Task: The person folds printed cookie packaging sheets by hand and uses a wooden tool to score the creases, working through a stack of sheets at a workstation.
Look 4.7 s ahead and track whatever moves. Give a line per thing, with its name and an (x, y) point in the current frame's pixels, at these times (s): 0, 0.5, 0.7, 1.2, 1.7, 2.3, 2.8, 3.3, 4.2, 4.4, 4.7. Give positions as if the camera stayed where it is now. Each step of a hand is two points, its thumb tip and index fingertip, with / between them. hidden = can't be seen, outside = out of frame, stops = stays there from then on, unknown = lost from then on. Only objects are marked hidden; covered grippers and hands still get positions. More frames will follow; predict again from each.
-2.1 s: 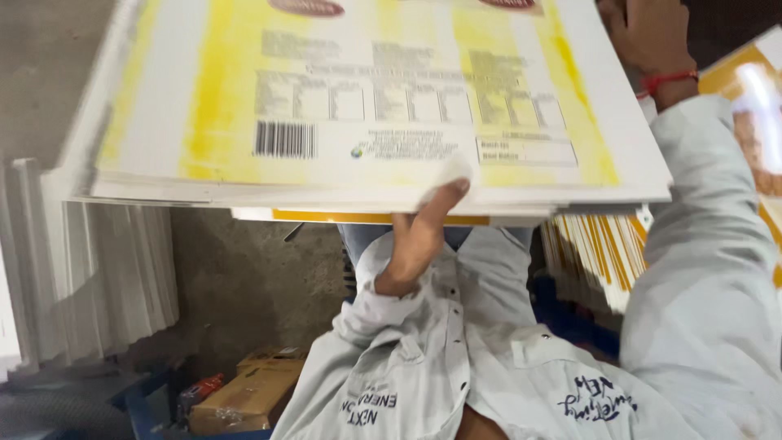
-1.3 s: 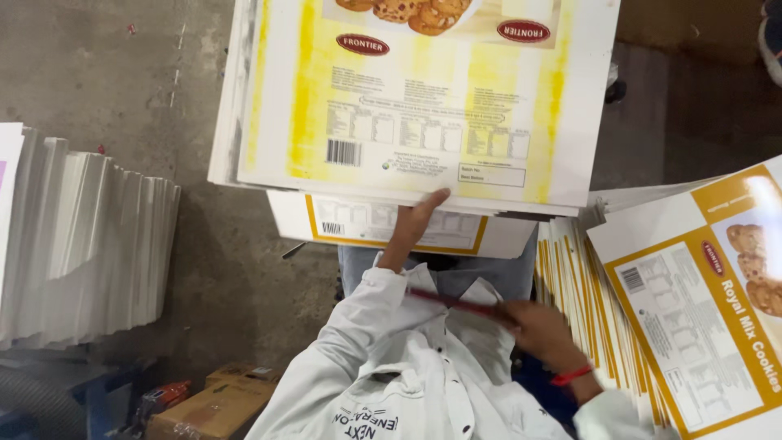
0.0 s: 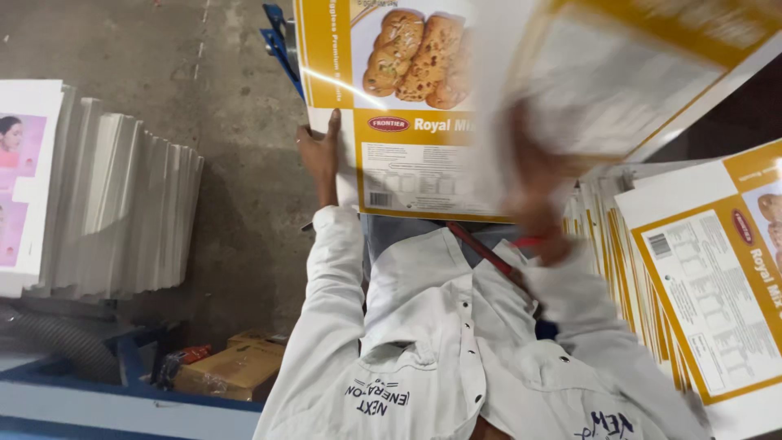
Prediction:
stack of Royal Mix Cookies sheets: (409, 98) (481, 77) (476, 80) (493, 71) (500, 74) (506, 65) (498, 93) (480, 80) outside outside outside
left hand: (335, 115)/(314, 124) (340, 129)/(326, 124) (328, 98)/(323, 101) (302, 113)/(308, 125) (321, 84)/(314, 80) (354, 94)/(337, 90) (360, 138)/(347, 110) (373, 138)/(346, 120) (747, 147)/(751, 116) (745, 199)/(730, 169) (712, 210)/(694, 180)
right hand: (482, 168)/(480, 135) (399, 214)/(393, 174) (550, 120)/(575, 98) (614, 134)/(610, 131) (623, 119)/(643, 101) (620, 114)/(662, 102) (559, 203)/(572, 188) (544, 196)/(566, 186) (763, 397)/outside (732, 419)/outside (720, 412)/(727, 421)

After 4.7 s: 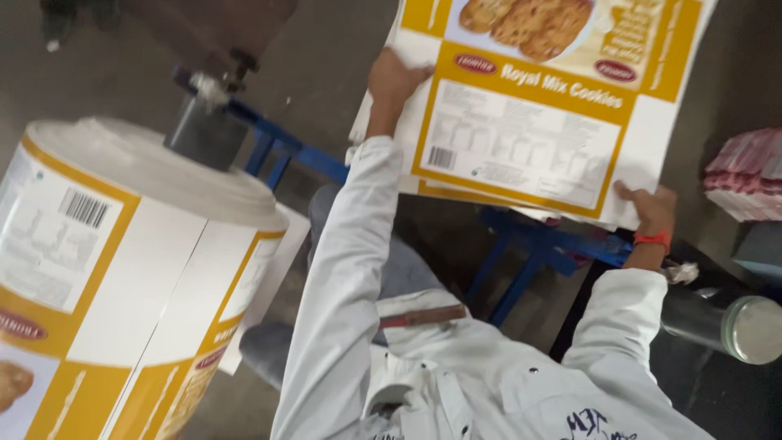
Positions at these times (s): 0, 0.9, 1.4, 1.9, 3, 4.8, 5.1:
stack of Royal Mix Cookies sheets: (544, 92) (525, 114) (501, 137) (367, 317) stops
red blade tool with wooden handle: (418, 318) (418, 318) (418, 318) (370, 299) (198, 199) (140, 336) (180, 207)
large roll of laminated cookie sheets: (128, 287) (128, 287) (128, 287) (123, 313) (137, 308) (98, 353) (59, 371)
stack of Royal Mix Cookies sheets: hidden hidden hidden hidden outside (15, 307) outside
left hand: (432, 75)/(397, 63) (385, 139)/(396, 77) (399, 175)/(372, 123) (56, 326)/(4, 332) outside (16, 341)/outside outside
right hand: (614, 190)/(627, 185) (499, 184)/(515, 125) (492, 181)/(513, 133) (374, 307)/(362, 299) (198, 193)/(198, 189) (137, 331)/(145, 324) (171, 201)/(177, 200)

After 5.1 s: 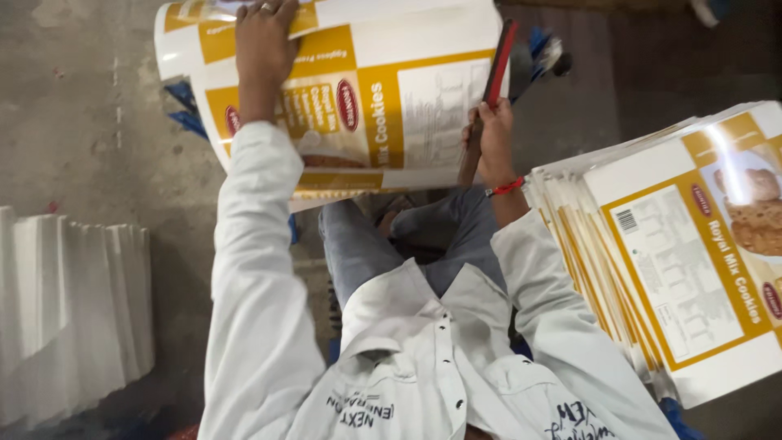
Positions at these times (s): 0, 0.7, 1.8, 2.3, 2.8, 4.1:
red blade tool with wooden handle: (489, 104) (395, 189) (413, 194) (442, 165) (494, 111) (496, 89)
large roll of laminated cookie sheets: (354, 116) (376, 159) (376, 159) (376, 159) (376, 135) (367, 114)
stack of Royal Mix Cookies sheets: (305, 18) (326, 75) (345, 89) (340, 68) (262, 36) (316, 15)
left hand: (299, 33)/(295, 2) (311, 132)/(311, 94) (323, 124)/(324, 87) (328, 120)/(322, 67) (302, 55)/(291, 16) (304, 45)/outside
right hand: (483, 96)/(484, 99) (389, 162)/(392, 164) (405, 173)/(408, 171) (443, 138)/(441, 143) (478, 106)/(482, 106) (485, 89)/(488, 91)

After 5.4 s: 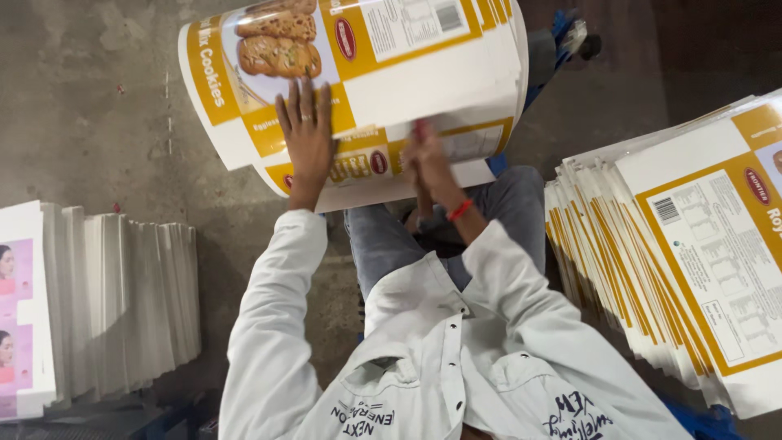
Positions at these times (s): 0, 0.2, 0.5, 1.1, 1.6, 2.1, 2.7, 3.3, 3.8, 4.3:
red blade tool with wooden handle: (422, 165) (412, 173) (494, 102) (437, 137) (432, 170) (488, 100) (411, 160) (508, 96) (433, 166) (448, 148)
large roll of laminated cookie sheets: (379, 147) (379, 147) (373, 134) (380, 144) (380, 144) (381, 113) (390, 140) (373, 135) (389, 139) (389, 139)
stack of Royal Mix Cookies sheets: (348, 61) (360, 66) (336, 40) (352, 46) (363, 77) (256, 48) (360, 69) (343, 54) (362, 75) (359, 69)
left hand: (329, 125)/(324, 84) (326, 124)/(325, 85) (323, 82)/(310, 33) (332, 79)/(320, 31) (350, 120)/(339, 74) (330, 50)/(314, 24) (344, 110)/(336, 71) (327, 81)/(315, 37) (334, 109)/(326, 65) (340, 111)/(330, 58)
right hand: (415, 138)/(419, 132) (394, 162)/(395, 161) (479, 105)/(477, 108) (432, 125)/(429, 136) (423, 149)/(421, 158) (483, 96)/(479, 105) (414, 132)/(410, 142) (502, 94)/(495, 101) (422, 140)/(422, 150) (451, 123)/(447, 132)

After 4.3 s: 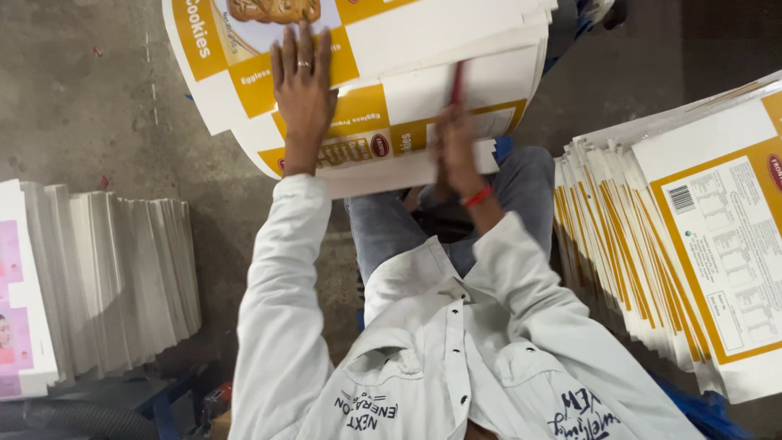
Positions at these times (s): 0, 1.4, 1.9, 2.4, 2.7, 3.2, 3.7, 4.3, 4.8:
red blade tool with wooden handle: (450, 128) (474, 122) (437, 153) (511, 95) (540, 64) (464, 138) (534, 76) (469, 145) (501, 266)
large roll of laminated cookie sheets: (385, 116) (395, 109) (395, 121) (382, 75) (377, 89) (401, 113) (384, 101) (415, 114) (415, 114)
stack of Royal Mix Cookies sheets: (354, 39) (365, 30) (370, 45) outside outside (369, 39) (351, 2) (358, 30) (370, 34)
left hand: (334, 86)/(323, 27) (338, 32)/(341, 7) (343, 77)/(350, 43) outside (320, 6)/outside (328, 83)/(335, 44) (334, 27)/outside (336, 46)/(343, 18) (349, 62)/(357, 33)
right hand: (454, 102)/(449, 111) (465, 95)/(460, 108) (425, 127)/(425, 132) (488, 85)/(485, 92) (521, 61)/(515, 71) (438, 115)/(436, 128) (517, 67)/(509, 77) (447, 118)/(452, 133) (516, 231)/(506, 219)

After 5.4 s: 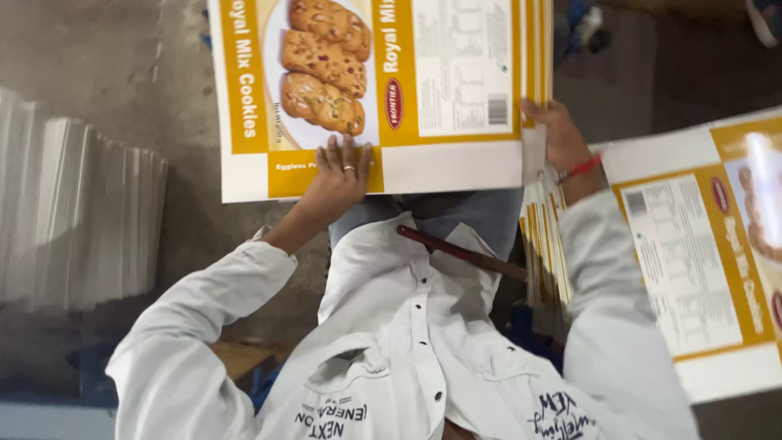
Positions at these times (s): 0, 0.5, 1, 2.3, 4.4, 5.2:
stack of Royal Mix Cookies sheets: (379, 86) (392, 119) (416, 116) (362, 111) (364, 108) (366, 127)
left hand: (354, 170)/(364, 142) (310, 235)/(305, 206) (251, 167)/(271, 159) (349, 209)/(332, 191) (277, 161)/(262, 150) (411, 198)/(420, 188)
right hand: (525, 105)/(514, 100) (516, 202)/(517, 202) (520, 213)/(518, 199) (510, 41)/(502, 32) (611, 166)/(661, 125) (419, 291)/(414, 280)

